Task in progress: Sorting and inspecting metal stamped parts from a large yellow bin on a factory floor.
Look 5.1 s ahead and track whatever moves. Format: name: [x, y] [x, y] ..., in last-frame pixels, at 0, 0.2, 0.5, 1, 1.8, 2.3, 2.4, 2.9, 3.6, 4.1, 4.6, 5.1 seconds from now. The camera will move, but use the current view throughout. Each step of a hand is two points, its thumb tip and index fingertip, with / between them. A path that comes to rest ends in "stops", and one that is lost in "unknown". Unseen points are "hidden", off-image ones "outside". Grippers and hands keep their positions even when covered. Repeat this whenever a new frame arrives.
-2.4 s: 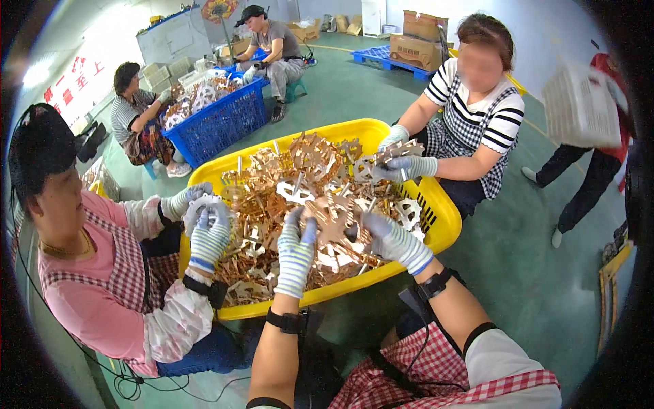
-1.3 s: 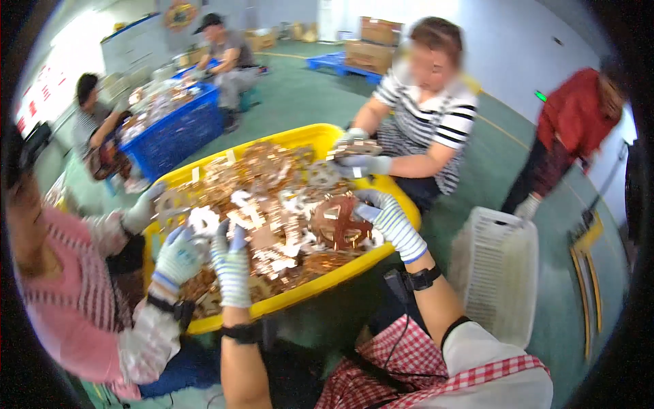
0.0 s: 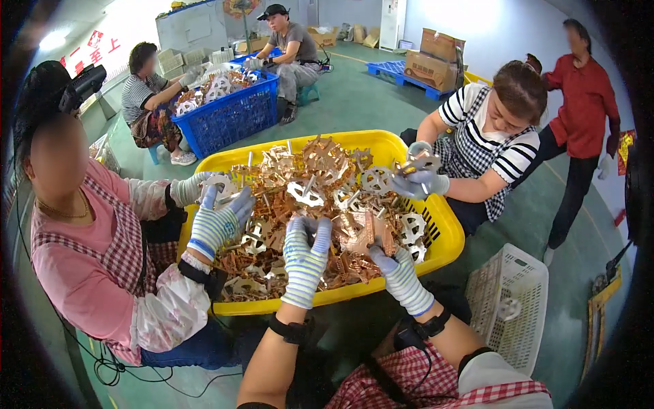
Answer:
copper stamped metal plate: [363, 233] [361, 245] [356, 242] [364, 236] [333, 209] [317, 215] [315, 219] [328, 213] [332, 219] [330, 234] [330, 245] [316, 235]
left hand: [327, 224]/[316, 229] [331, 228]/[325, 240] [327, 237]/[321, 227] [341, 241]/[321, 222] [301, 216]/[298, 216] [298, 230]/[288, 228] [293, 230]/[287, 232] [320, 234]/[308, 230] [327, 257]/[315, 249] [307, 241]/[297, 238] [310, 253]/[313, 230] [292, 243]/[282, 228]
right hand: [374, 253]/[371, 248] [367, 262]/[368, 256] [360, 257]/[364, 240] [380, 251]/[393, 234] [353, 215]/[370, 203] [328, 231]/[328, 221] [328, 230]/[330, 220] [330, 232]/[332, 224] [343, 228]/[342, 219] [356, 245]/[344, 232] [330, 270]/[330, 248] [342, 246]/[337, 237]

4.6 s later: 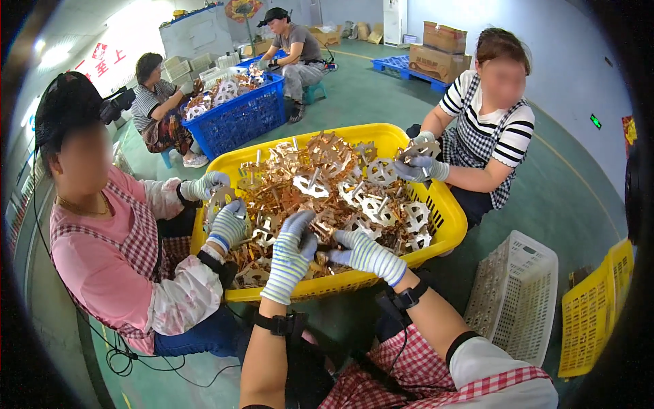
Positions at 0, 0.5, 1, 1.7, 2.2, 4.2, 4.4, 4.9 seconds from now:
copper stamped metal plate: [329, 231] [318, 221] [321, 229] [326, 228] [324, 218] [479, 210] [543, 262] [507, 277]
left hand: [310, 238]/[311, 216] [294, 231]/[285, 217] [285, 219]/[291, 228] [299, 220]/[299, 224] [299, 225]/[293, 224] [390, 250]/[385, 252] [316, 224]/[312, 217] [294, 243]/[286, 228]
right hand: [330, 254]/[330, 235] [340, 231]/[336, 224] [327, 244]/[332, 229] [329, 239]/[334, 224] [335, 231]/[340, 221] [485, 240]/[493, 229] [542, 272]/[549, 269] [466, 331]/[479, 326]

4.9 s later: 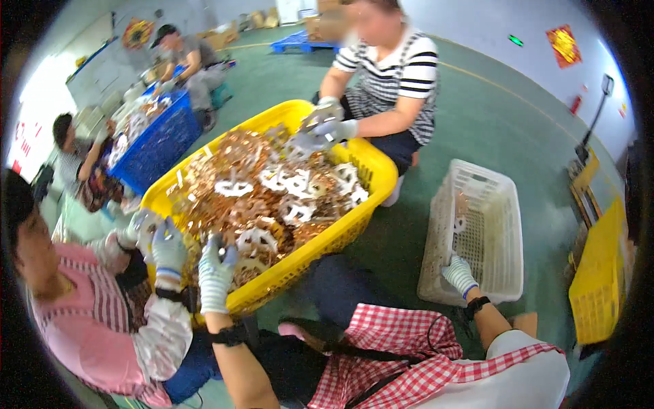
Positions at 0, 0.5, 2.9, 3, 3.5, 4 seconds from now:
copper stamped metal plate: hidden hidden [245, 220] [251, 214] [258, 206] [237, 224]
white plastic basket: [474, 233] [443, 237] hidden hidden hidden hidden
left hand: [232, 247]/[221, 236] [224, 256]/[215, 250] unknown
right hand: [441, 268]/[453, 259] [369, 247]/[377, 242] [263, 205]/[259, 196] [268, 200]/[263, 191] [279, 190]/[270, 180] [264, 218]/[255, 203]

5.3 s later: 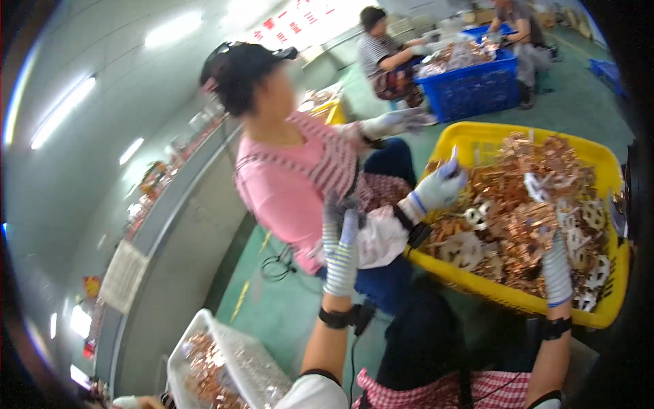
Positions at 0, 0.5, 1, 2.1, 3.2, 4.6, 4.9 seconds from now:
copper stamped metal plate: [536, 223] [517, 216] [520, 216] [516, 201] [529, 216] [559, 207] [524, 236]
left hand: [360, 222]/[347, 197] [134, 279]/[126, 280] [122, 285]/[122, 287] [493, 207]/[488, 197] [490, 219]/[493, 223] [501, 225]/[494, 225] [508, 212]/[506, 226]
right hand: [548, 253]/[550, 238] [536, 235]/[532, 221] [519, 239]/[528, 223] [529, 233]/[534, 216] [534, 232]/[540, 206] [549, 224]/[554, 213] [529, 242]/[529, 223]

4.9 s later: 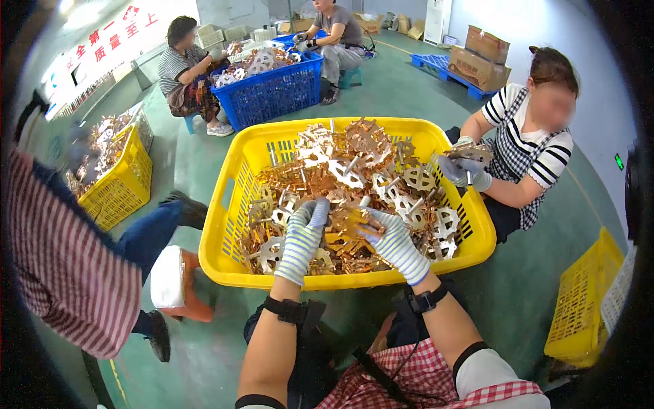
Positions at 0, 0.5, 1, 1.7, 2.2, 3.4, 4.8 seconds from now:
copper stamped metal plate: [353, 222] [356, 222] [353, 204] [359, 202] [347, 207] [335, 223] hidden
left hand: [326, 203]/[327, 217] [332, 226]/[323, 210] [334, 210]/[329, 214] [310, 207]/[316, 218] [314, 208]/[316, 216] [313, 210]/[309, 214] [345, 216]/[336, 203]
right hand: [361, 226]/[354, 208] [365, 236]/[371, 219] [365, 229]/[357, 214] [369, 217]/[368, 212] [354, 221]/[360, 217] [337, 237]/[343, 234] [382, 271]/[373, 256]

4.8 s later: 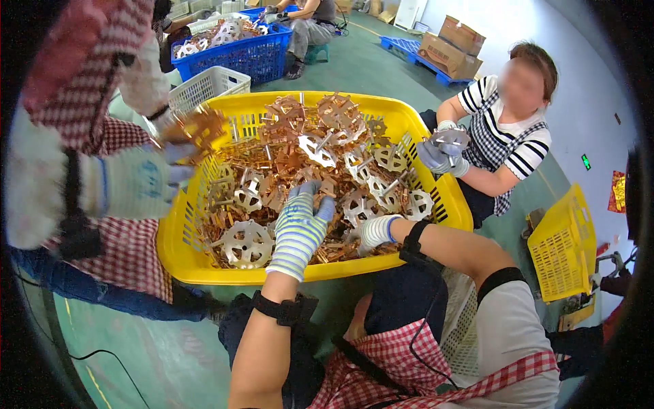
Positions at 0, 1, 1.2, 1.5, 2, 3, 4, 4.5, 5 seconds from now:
copper stamped metal plate: hidden [327, 196] [333, 180] [348, 196] [350, 185] [347, 204] [339, 215] [344, 193] [324, 201]
left hand: [326, 198]/[314, 183] [309, 189]/[304, 185] [328, 193]/[316, 185] [338, 196]/[336, 184] [320, 193]/[309, 175] [316, 187]/[316, 194] [325, 193]/[317, 196] [318, 203]/[311, 197] [310, 205]/[307, 189]
right hand: [358, 255]/[347, 239] [367, 209]/[372, 179] [345, 232]/[354, 183] [337, 226]/[345, 189] [360, 230]/[362, 202] [360, 221]/[365, 211] [338, 225]/[342, 212] [354, 199]/[356, 201] [318, 228]/[318, 213]

